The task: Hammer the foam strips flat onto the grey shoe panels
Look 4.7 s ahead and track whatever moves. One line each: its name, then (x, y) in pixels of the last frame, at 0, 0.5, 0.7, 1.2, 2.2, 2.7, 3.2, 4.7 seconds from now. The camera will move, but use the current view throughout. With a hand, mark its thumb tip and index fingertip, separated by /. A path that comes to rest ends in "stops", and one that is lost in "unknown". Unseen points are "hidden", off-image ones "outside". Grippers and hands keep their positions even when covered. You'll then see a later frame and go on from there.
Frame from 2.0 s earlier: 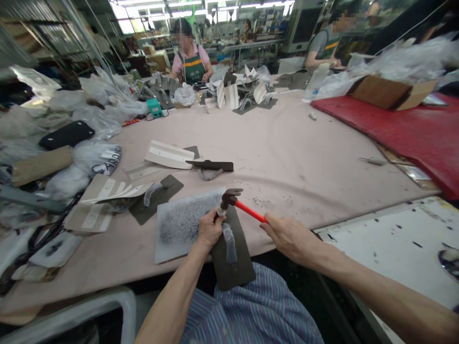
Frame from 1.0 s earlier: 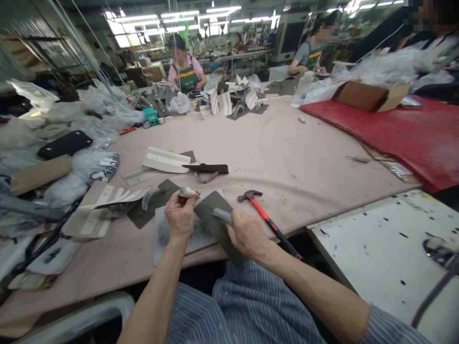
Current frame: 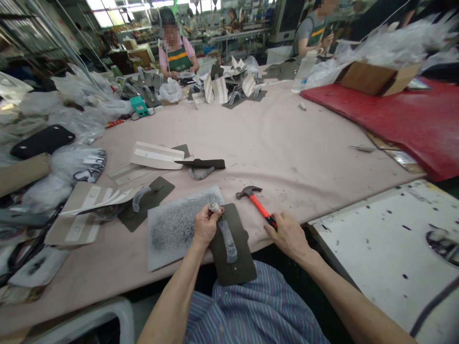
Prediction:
claw hammer with red and black handle: (266, 214) (258, 204) (249, 208) (251, 216) (262, 213) stops
metal punch tool: (214, 207) (218, 209) (220, 208) (220, 213) (198, 206) (194, 215) hidden (207, 205)
grey panel with wrapped handle: (231, 245) (231, 245) (231, 245) (231, 245) (231, 244) (245, 225) hidden hidden
grey panel with wrapped handle: (202, 165) (202, 165) (202, 165) (202, 165) (202, 165) (202, 165) (202, 165) (231, 253)
left hand: (221, 211)/(220, 209) (222, 213)/(224, 212) (223, 214)/(225, 213) (223, 215)/(226, 212) (205, 207)/(204, 205) (201, 217)/(201, 213) unknown
right hand: (268, 223)/(273, 219) (257, 208)/(257, 216) (256, 217)/(262, 223) (259, 225)/(265, 231) (232, 240)/(229, 225) (230, 210)/(223, 220) (165, 215)/(160, 209) (224, 249)/(222, 246)

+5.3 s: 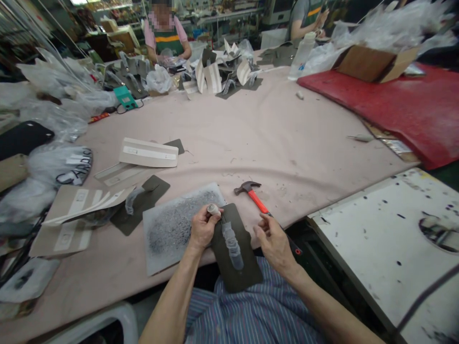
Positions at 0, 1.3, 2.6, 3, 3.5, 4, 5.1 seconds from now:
claw hammer with red and black handle: (263, 207) (309, 175) (263, 219) (263, 219) (263, 219) (263, 219) (272, 223)
metal punch tool: (213, 210) (219, 212) (178, 200) (185, 210) (199, 205) (205, 209) (211, 210)
grey panel with wrapped handle: (235, 248) (235, 248) (232, 228) (234, 229) (227, 250) (229, 248) (230, 246)
left hand: (220, 213)/(219, 210) (222, 218)/(225, 215) (191, 201)/(185, 198) (195, 209)/(191, 207) (206, 207)/(203, 202) (212, 212)/(210, 207) (216, 213)/(216, 209)
right hand: (256, 227)/(258, 217) (287, 205)/(284, 212) (236, 217)/(231, 209) (249, 215)/(248, 211) (220, 247)/(220, 229) (223, 241)/(224, 226) (258, 210)/(259, 216)

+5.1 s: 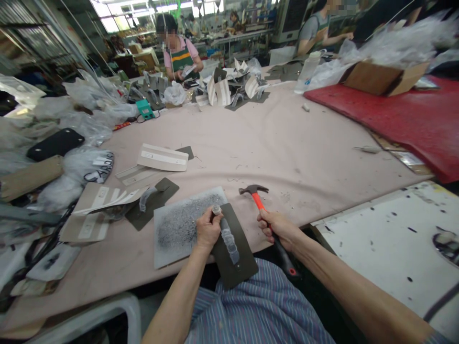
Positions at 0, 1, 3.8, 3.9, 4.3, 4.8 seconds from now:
claw hammer with red and black handle: (265, 215) (256, 202) hidden hidden hidden (263, 213)
metal punch tool: (216, 211) (217, 212) hidden hidden hidden (191, 216)
grey panel with wrapped handle: (163, 158) (163, 158) (161, 161) (162, 161) (169, 168) (204, 172)
grey panel with wrapped handle: (186, 152) (186, 152) hidden hidden (194, 169) (202, 169)
right hand: (259, 213)/(260, 219) (260, 210)/(263, 217) (166, 161)/(170, 146) (165, 160)/(170, 145) (175, 169)/(179, 163) (207, 165)/(207, 161)

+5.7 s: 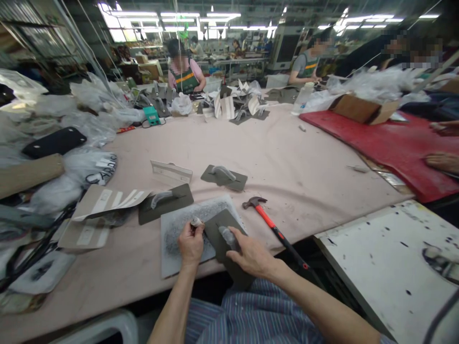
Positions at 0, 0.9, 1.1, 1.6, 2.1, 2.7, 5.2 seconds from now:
claw hammer with red and black handle: (271, 225) (271, 225) (271, 225) (271, 225) (269, 225) (255, 204) (271, 211)
metal punch tool: (195, 224) (223, 213) (220, 211) (224, 213) (227, 213) (228, 216) hidden
grey panel with wrapped handle: (231, 247) (240, 243) (239, 243) (240, 243) (243, 248) (243, 248) hidden
left hand: (202, 224)/(200, 221) (229, 214)/(226, 211) (228, 212)/(225, 211) (230, 215)/(228, 212) (232, 217)/(232, 214) (231, 219)/(233, 217) unknown
right hand: (230, 249)/(230, 225) (232, 246)/(232, 233) (233, 246)/(233, 233) (233, 246)/(233, 232) (274, 231)/(274, 229) (265, 207)/(271, 214) unknown

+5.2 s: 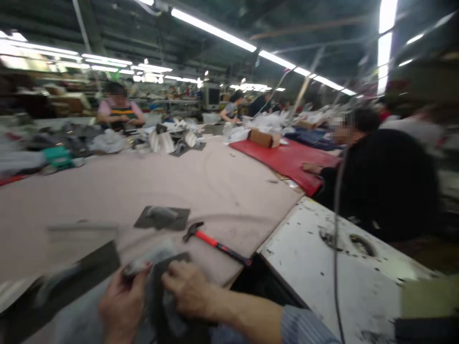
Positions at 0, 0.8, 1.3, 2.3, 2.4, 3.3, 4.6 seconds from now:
claw hammer with red and black handle: (214, 243) (214, 243) (214, 243) (213, 253) (211, 258) (200, 272) (213, 252)
metal punch tool: hidden (149, 277) (151, 274) (157, 274) (157, 273) (164, 282) (131, 280)
grey panel with wrapped handle: hidden (185, 303) (181, 309) (183, 313) (183, 313) (183, 313) (180, 319)

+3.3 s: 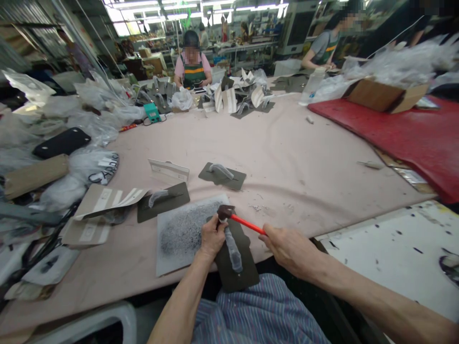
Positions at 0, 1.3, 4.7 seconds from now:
claw hammer with red and black handle: (255, 227) (264, 216) (264, 216)
metal punch tool: (221, 221) (200, 210) hidden
grey panel with wrapped handle: (222, 176) (222, 176) (224, 193)
left hand: (224, 222)/(227, 218) (208, 210)/(205, 208) unknown
right hand: (259, 232)/(266, 239) (235, 243)/(225, 237) (161, 207)/(160, 193)

